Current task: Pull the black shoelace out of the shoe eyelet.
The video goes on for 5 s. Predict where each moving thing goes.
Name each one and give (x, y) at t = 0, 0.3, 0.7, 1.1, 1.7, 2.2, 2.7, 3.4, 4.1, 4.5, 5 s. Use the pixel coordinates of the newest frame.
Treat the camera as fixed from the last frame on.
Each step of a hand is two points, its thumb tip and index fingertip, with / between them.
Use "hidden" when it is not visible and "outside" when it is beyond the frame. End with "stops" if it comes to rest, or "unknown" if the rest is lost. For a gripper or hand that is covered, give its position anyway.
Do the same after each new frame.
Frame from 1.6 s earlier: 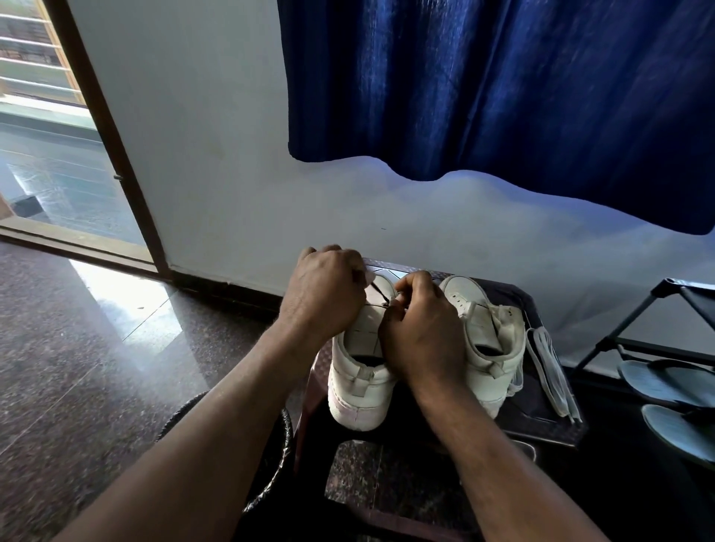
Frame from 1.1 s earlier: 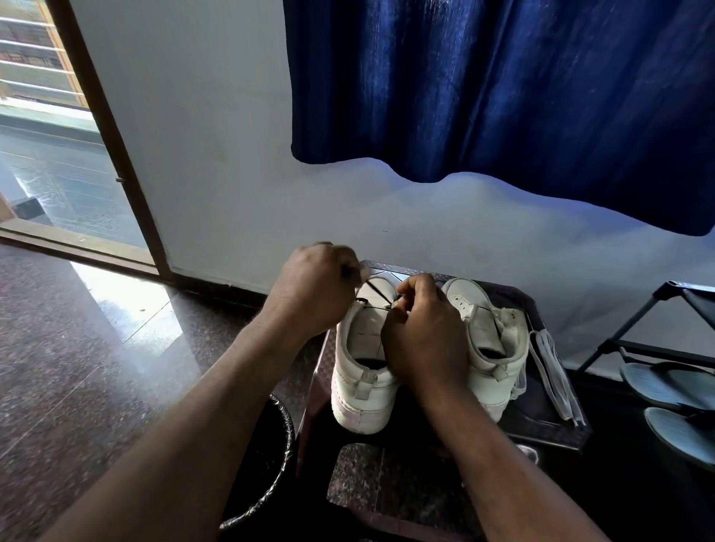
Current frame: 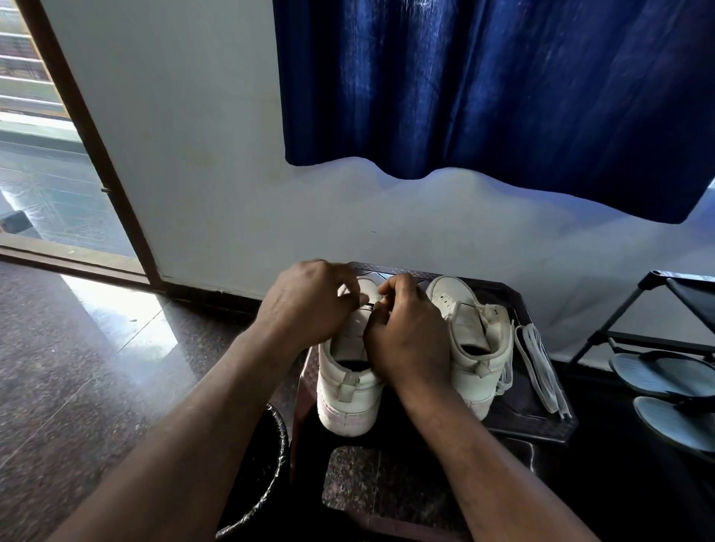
black shoelace: (366, 305) (366, 288) (367, 310) (364, 310) (335, 286) (360, 285) (350, 291) (323, 255) (360, 252) (329, 278) (316, 248)
left hand: (363, 291)/(357, 292) (344, 276)/(355, 279) (357, 295)/(362, 299) (356, 299)/(365, 293) (327, 274)/(350, 264) (390, 217)/(362, 260) (328, 267)/(345, 267) (298, 208)/(317, 226) (348, 243)/(344, 268) (291, 186)/(290, 213) (282, 191)/(314, 223)
right hand: (384, 302)/(384, 287) (384, 302)/(384, 286) (382, 303)/(384, 285) (381, 302)/(384, 285) (382, 305)/(382, 288) (351, 304)/(343, 295) (375, 292)/(367, 285) (332, 298)/(331, 301) (381, 266)/(381, 271) (361, 288)/(361, 293) (359, 284)/(358, 297)

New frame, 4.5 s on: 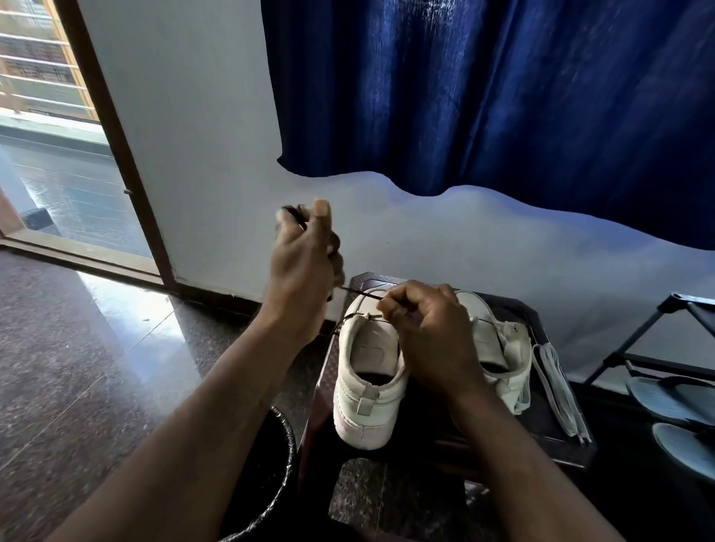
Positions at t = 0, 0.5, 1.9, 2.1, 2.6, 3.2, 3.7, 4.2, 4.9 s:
black shoelace: (352, 289) (342, 260) (389, 296) (416, 288) (356, 288) (350, 283) (256, 329) (205, 399) hidden
left hand: (320, 198)/(317, 224) (312, 203)/(342, 236) (363, 287)/(377, 291) (406, 286)/(369, 329) (356, 247)/(373, 260) (346, 270)/(367, 255) (249, 334)/(252, 323) (199, 400)/(207, 395) (220, 353)/(237, 352)
right hand: (383, 301)/(382, 306) (383, 297)/(380, 310) (428, 282)/(423, 293) (432, 281)/(427, 284) (374, 311)/(372, 305) (349, 293)/(359, 296) (265, 315)/(263, 317) (228, 401)/(214, 395) (239, 363)/(238, 358)

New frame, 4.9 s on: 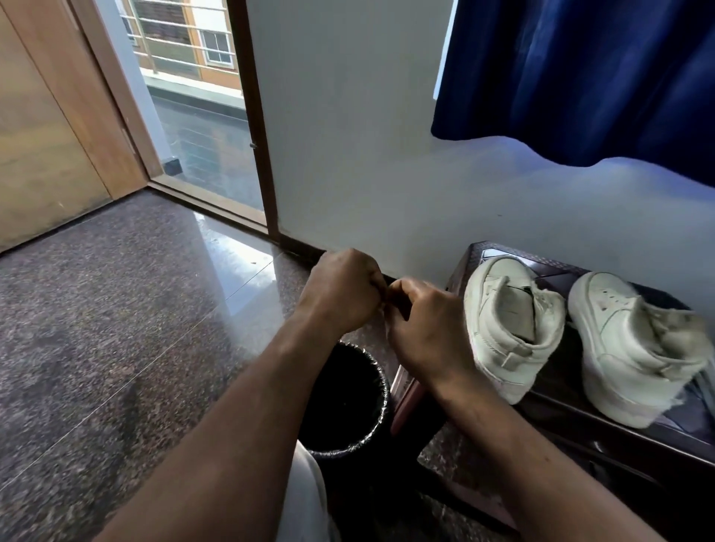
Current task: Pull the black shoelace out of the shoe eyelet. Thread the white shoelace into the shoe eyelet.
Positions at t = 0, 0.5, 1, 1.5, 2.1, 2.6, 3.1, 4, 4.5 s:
white sneaker: (512, 327) (512, 327) (524, 324) (535, 319) (514, 295) stops
white sneaker: (633, 349) (633, 349) (608, 334) (591, 354) (578, 359) (587, 364) (584, 377) (563, 385) (562, 386)
white shoelace: (687, 388) (687, 388) (687, 388) (687, 388) (687, 388) (662, 362) (674, 387) (698, 409) (699, 409)
left hand: (368, 291)/(385, 293) (524, 283)/(532, 273) (552, 321)/(560, 295) (600, 294)/(595, 277) (705, 309)/(650, 324) (667, 303)/(633, 314) (670, 322)/(652, 328) (657, 332)/(650, 335) (637, 321)/(648, 330)
right hand: (388, 302)/(386, 298) (554, 284)/(561, 282) (613, 366)/(623, 327) (666, 322)/(667, 310) outside (685, 328)/(686, 337) (688, 329)/(684, 333) (665, 334)/(666, 328) (676, 341)/(669, 338)

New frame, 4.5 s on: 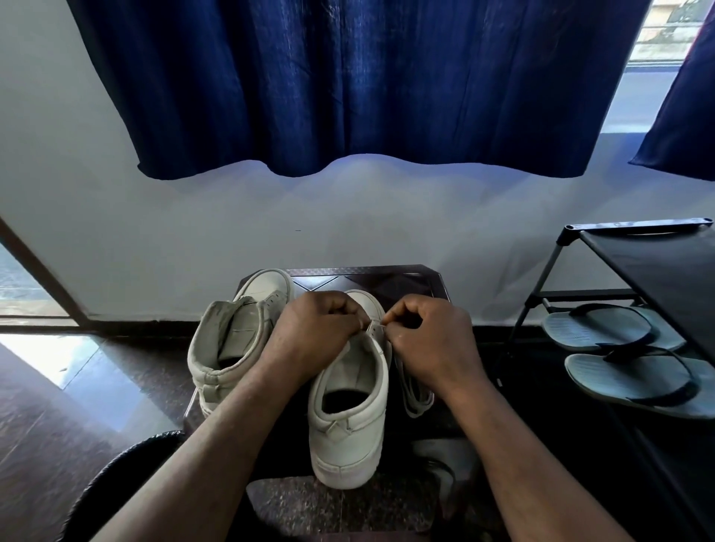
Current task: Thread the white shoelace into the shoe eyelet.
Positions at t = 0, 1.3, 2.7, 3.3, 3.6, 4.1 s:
left hand: (355, 321)/(363, 327) (356, 298)/(353, 301) (325, 332)/(329, 335) (319, 330)/(329, 337) (319, 331)/(329, 338) (321, 303)/(314, 334)
right hand: (388, 327)/(381, 326) (366, 307)/(365, 312) (351, 323)/(351, 323) (348, 323)/(337, 322) (343, 323)/(347, 316) (336, 323)/(348, 310)

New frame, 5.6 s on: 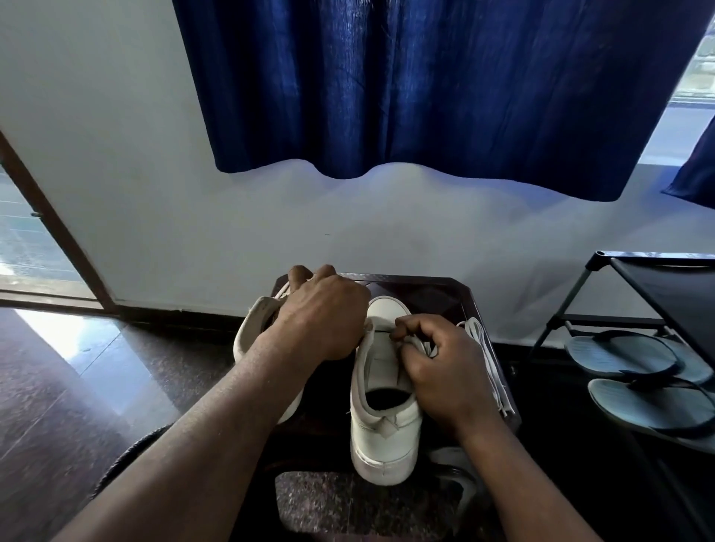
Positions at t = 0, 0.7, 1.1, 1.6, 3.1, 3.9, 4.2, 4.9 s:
white shoelace: (422, 344) (414, 343) (414, 343) (391, 327) (429, 364) (373, 319) (431, 353) (441, 176)
left hand: (354, 309)/(353, 312) (340, 300)/(343, 296) (357, 306)/(366, 302) (340, 291)/(364, 267) (319, 262)/(340, 262) (331, 291)/(343, 285) (331, 272)/(349, 277) (356, 6)/(394, 3)
right hand: (406, 347)/(392, 338) (405, 346)/(395, 337) (404, 345)/(394, 338) (406, 315)/(405, 320) (416, 307)/(414, 307) (389, 332)/(396, 327) (417, 304)/(421, 306) outside

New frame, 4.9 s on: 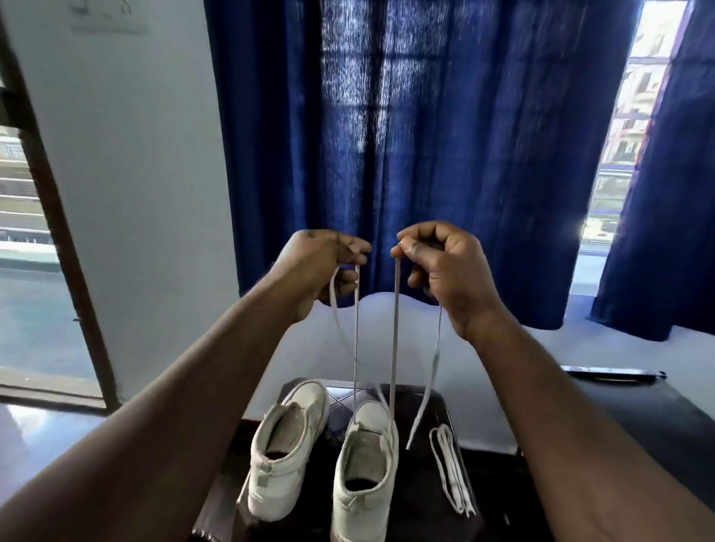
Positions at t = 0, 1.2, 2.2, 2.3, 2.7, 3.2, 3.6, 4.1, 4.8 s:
white sneaker: (365, 472) (363, 480) hidden hidden hidden hidden (361, 484) (361, 494) (362, 494)
white shoelace: (394, 335) (356, 410) (412, 206) (415, 188) (422, 167) (415, 211) (400, 447) (399, 484) (401, 477)
left hand: (348, 249)/(367, 250) (326, 357)/(336, 356) (367, 57)/(404, 42) (370, 48)/(407, 18) outside (410, 60)/(397, 66) (366, 322)/(374, 329) (384, 421)/(361, 438) (385, 429)/(369, 422)
right hand: (413, 243)/(405, 240) (379, 440)/(373, 429) (439, 30)/(425, 26) (433, 19)/(424, 7) outside (456, 69)/(423, 64) (418, 310)/(406, 314) (395, 428)/(393, 421) (407, 423)/(400, 423)

